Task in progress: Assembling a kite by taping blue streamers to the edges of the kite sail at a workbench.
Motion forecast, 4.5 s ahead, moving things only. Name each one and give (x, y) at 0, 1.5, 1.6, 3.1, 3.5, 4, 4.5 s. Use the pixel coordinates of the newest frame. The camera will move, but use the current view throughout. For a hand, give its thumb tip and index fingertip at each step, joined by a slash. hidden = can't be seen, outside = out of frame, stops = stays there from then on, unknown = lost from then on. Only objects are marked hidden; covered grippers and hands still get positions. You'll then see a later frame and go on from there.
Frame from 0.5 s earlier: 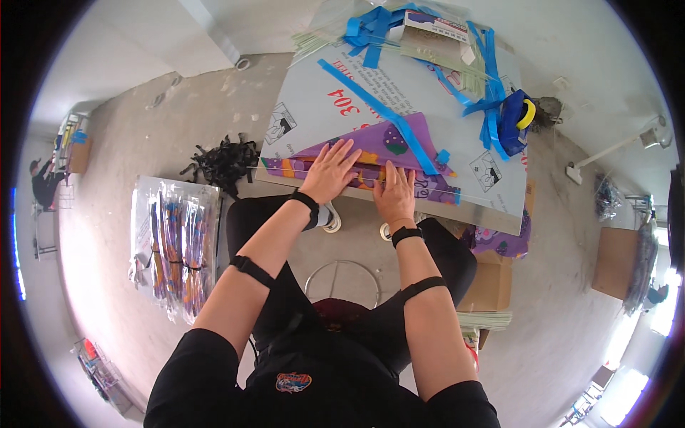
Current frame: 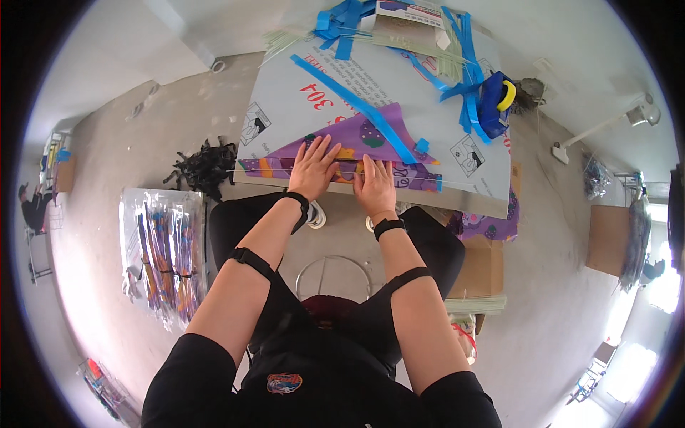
blue streamer ribbon: (361, 104) (359, 117) (361, 119) (444, 131) (442, 141) (390, 141) (358, 148)
left hand: (300, 150)/(301, 150) (347, 162)/(350, 145) (348, 162)/(351, 145) (338, 161)/(342, 146) (323, 155)/(326, 139) (310, 168)/(313, 152) (308, 175)/(312, 161)
right hand: (382, 183)/(396, 162) (384, 167)/(386, 157) (387, 166)/(390, 156) (480, 138)/(479, 136) (441, 138)/(441, 122) (476, 149)/(475, 149) (396, 134)/(408, 139)

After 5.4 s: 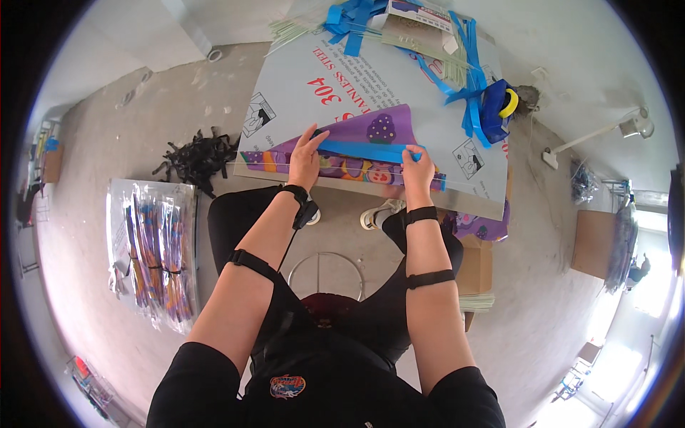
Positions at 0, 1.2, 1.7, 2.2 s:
left hand: (335, 168)/(333, 141) (309, 151)/(325, 138) (312, 154)/(324, 146) (322, 156)/(324, 147)
right hand: (314, 135)/(314, 135) (401, 153)/(406, 148) (406, 159)/(408, 155) (396, 170)/(397, 162)

